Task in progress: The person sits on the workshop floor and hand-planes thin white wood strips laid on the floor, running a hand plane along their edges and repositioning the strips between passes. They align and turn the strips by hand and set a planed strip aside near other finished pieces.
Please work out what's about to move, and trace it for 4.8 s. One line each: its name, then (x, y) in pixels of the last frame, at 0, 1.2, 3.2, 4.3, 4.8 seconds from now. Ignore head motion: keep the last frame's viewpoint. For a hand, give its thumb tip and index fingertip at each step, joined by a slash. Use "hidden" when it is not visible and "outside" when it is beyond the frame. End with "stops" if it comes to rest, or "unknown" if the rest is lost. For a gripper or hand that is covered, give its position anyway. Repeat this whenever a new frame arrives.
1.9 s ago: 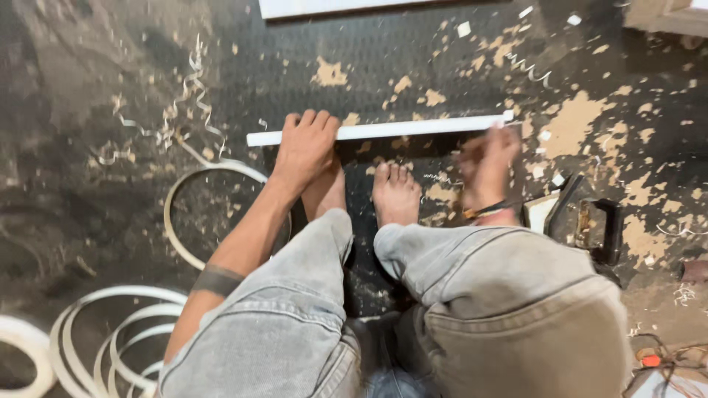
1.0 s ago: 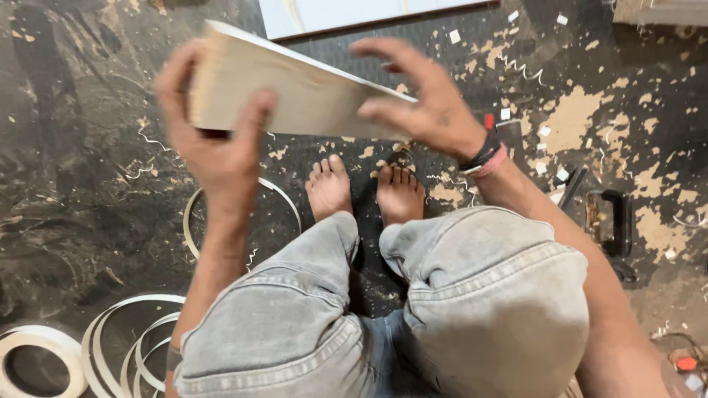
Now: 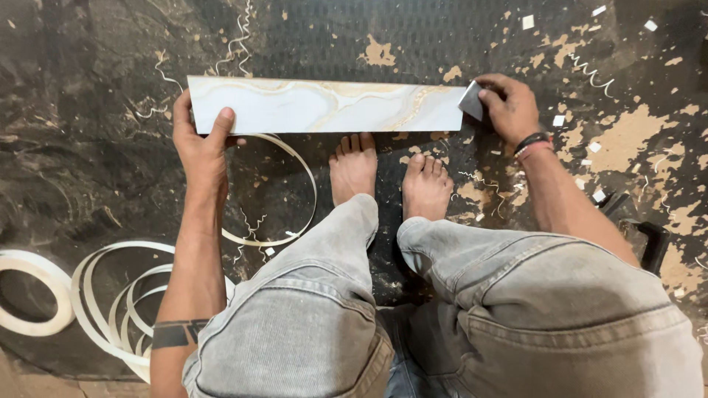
white board with wavy gold marble pattern: (326, 106) (401, 102) hidden hidden hidden
white board with straight tan streaks: outside outside outside (362, 111) (373, 109)
white edge banding strip: (263, 190) (263, 190) (260, 183) (227, 177) (259, 139)
flat metal scraper blade: (472, 101) outside hidden hidden (526, 162)
left hand: (228, 107)/(202, 86) (342, 99)/(313, 66) (222, 143)/(207, 128) (140, 73)/(126, 57) (394, 123)/(393, 112)
right hand: (484, 93)/(479, 80) outside (459, 74)/(485, 24) (448, 111)/(435, 98) (418, 123)/(424, 87)

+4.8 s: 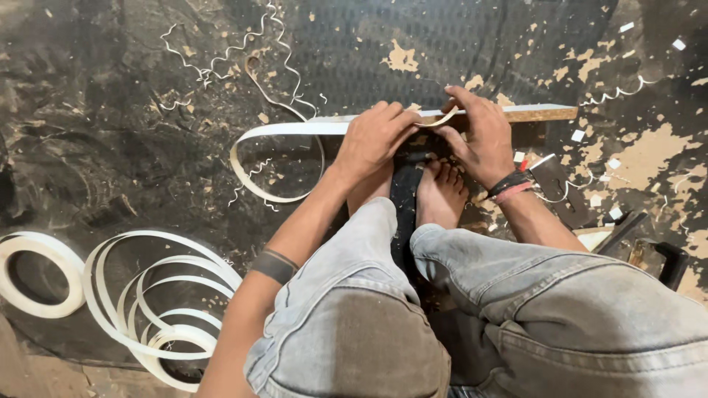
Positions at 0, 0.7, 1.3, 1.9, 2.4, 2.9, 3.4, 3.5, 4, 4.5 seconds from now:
white board with straight tan streaks: (442, 117) (440, 118) (437, 123) (371, 121) (378, 122) (377, 121) (369, 119) (370, 118) (370, 117) (362, 120)
white edge banding strip: (282, 138) (286, 137) (274, 121) (267, 117) (281, 119) (285, 118) (279, 118) (274, 117) (264, 118) (249, 121)
clothes iron with black handle: (644, 245) (644, 245) (644, 245) (644, 245) (644, 245) (644, 245) (627, 235) (605, 226) (516, 117) (405, 116)
left hand: (416, 129)/(416, 118) (420, 128)/(417, 107) (186, 141)/(154, 78) (436, 127)/(450, 110) (448, 123)/(448, 114) (454, 120)/(450, 114) (457, 115)/(454, 110) (456, 114)/(454, 108) (458, 114)/(457, 109) (362, 125)/(363, 118)
right hand: (440, 130)/(449, 95) (457, 124)/(453, 108) (553, 118)/(550, 109) (483, 122)/(481, 104) (494, 123)/(494, 101) (578, 146)/(594, 121) (439, 174)/(445, 162) (461, 172)/(465, 164) (558, 63)/(552, 90) (429, 62)/(443, 79)

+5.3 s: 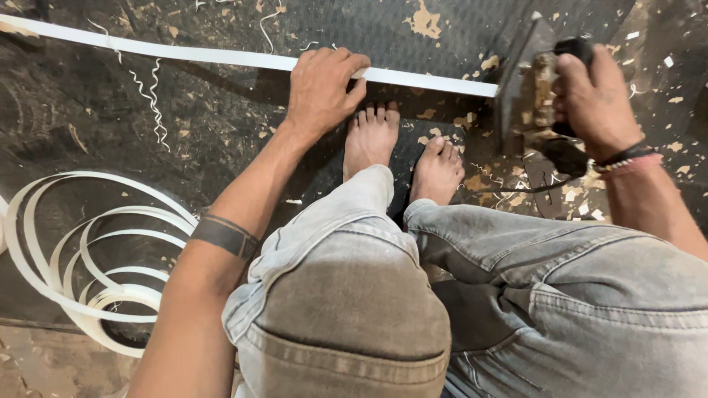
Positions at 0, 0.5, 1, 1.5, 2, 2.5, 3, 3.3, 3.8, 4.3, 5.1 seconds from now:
white board with straight tan streaks: (409, 82) (404, 76) (451, 90) (475, 94) (492, 85) (513, 83) (496, 87) (477, 85) (502, 85) (505, 85) (514, 86)
white edge banding strip: (265, 61) (283, 61) (341, 75) (354, 76) (374, 71) (406, 67) (337, 64) (310, 60) (261, 59) (238, 88) (197, 143)
clothes iron with black handle: (537, 91) (406, 67) (568, 102) (597, 110) (438, 69) (580, 94) (598, 94) (497, 83) (408, 62) (384, 62) (387, 52)
left hand: (362, 80)/(364, 63) (326, 75)/(327, 61) (407, 96)/(412, 81) (410, 91)/(411, 75) (361, 77)/(359, 59) (403, 76)/(403, 53) (366, 73)/(369, 55) (358, 79)/(358, 60) (348, 59)/(344, 51) (354, 57)/(348, 54) (283, 88)/(276, 62)
right hand: (560, 57)/(562, 60) (389, 37)/(403, 31) (582, 82)/(580, 73) (621, 86)/(621, 83) (424, 44)/(433, 39) (600, 67)/(602, 59) (619, 76)/(628, 77) (507, 56)/(515, 51) (402, 26)/(418, 24) (390, 24)/(408, 21) (385, 29)/(401, 26)

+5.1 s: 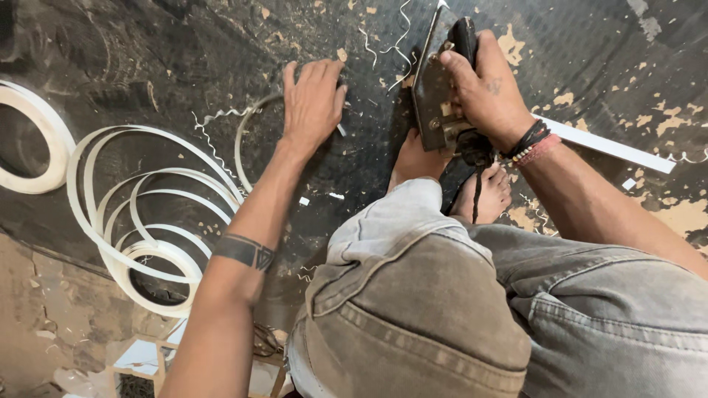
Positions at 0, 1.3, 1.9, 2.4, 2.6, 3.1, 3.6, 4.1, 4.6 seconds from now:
white board with straight tan streaks: (548, 127) (538, 125) (563, 134) (563, 134) (563, 134) (563, 134) (554, 131) (539, 130) (557, 136)
clothes iron with black handle: (445, 80) (591, 136) (460, 87) (460, 92) (462, 91) (463, 92) (498, 104) (690, 181) (652, 304)
left hand: (343, 89)/(342, 66) (422, 93)/(423, 78) (380, 92)/(380, 73) (382, 134)/(383, 124) (380, 132)/(381, 124) (379, 132)/(379, 124) (406, 108)/(409, 88) (423, 101)/(427, 87) (446, 118)/(459, 89)
right hand: (445, 58)/(459, 57) (604, 112)/(613, 108) (448, 61)/(465, 56) (446, 64)/(462, 61) (447, 65)/(463, 63) (447, 64)/(463, 60) (485, 77)/(502, 75) (696, 158)/(703, 157) (657, 286)/(660, 292)

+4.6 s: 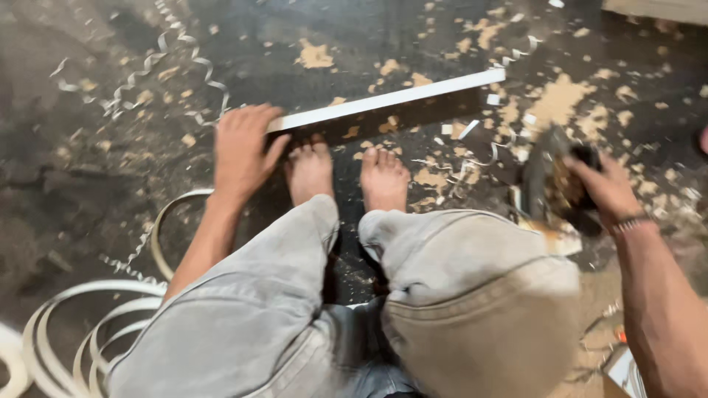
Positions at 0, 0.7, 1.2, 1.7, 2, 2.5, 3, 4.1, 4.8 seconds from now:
white board with straight tan streaks: (371, 104) (378, 99) (388, 94) (373, 103) (374, 107) (371, 106) (368, 112) (357, 115) (360, 114)
left hand: (284, 139)/(275, 111) (293, 127)/(286, 112) (307, 90)/(289, 80) (276, 96)/(273, 96) (280, 96)/(271, 100) (357, 131)/(344, 82) (301, 131)/(284, 98) (258, 83)/(256, 99) (249, 78)/(254, 97)
right hand: (569, 164)/(576, 167) (341, 111)/(345, 94) (334, 104)/(340, 99) (291, 101)/(304, 102) (402, 66)/(426, 87) (376, 68)/(394, 80) (447, 45)/(449, 72) (465, 46)/(457, 78) (489, 98)/(485, 99)

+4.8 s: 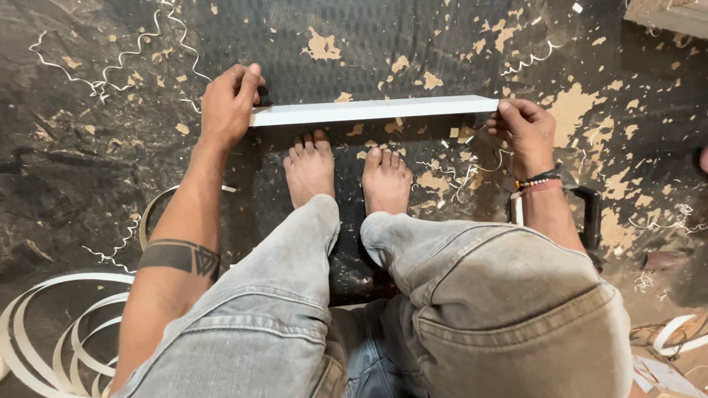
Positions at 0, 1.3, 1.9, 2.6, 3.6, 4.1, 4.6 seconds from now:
white board with straight tan streaks: (371, 111) (373, 92) (306, 40) (300, 114) (299, 112) (287, 84) (320, 94)
flat metal scraper blade: (482, 142) (482, 142) (472, 131) (460, 120) (443, 106) (327, 61) hidden
left hand: (256, 66)/(259, 85) (319, 111)/(312, 90) (242, 52)/outside (190, 118)/(139, 77) (195, 116)/(141, 75) (203, 69)/(139, 14) (235, 88)/(129, 18)
right hand: (506, 103)/(501, 103) (405, 80)/(399, 78) (436, 52)/(452, 14) (470, 112)/(467, 100) (452, 95)/(447, 87) (338, 46)/(332, 54) unknown

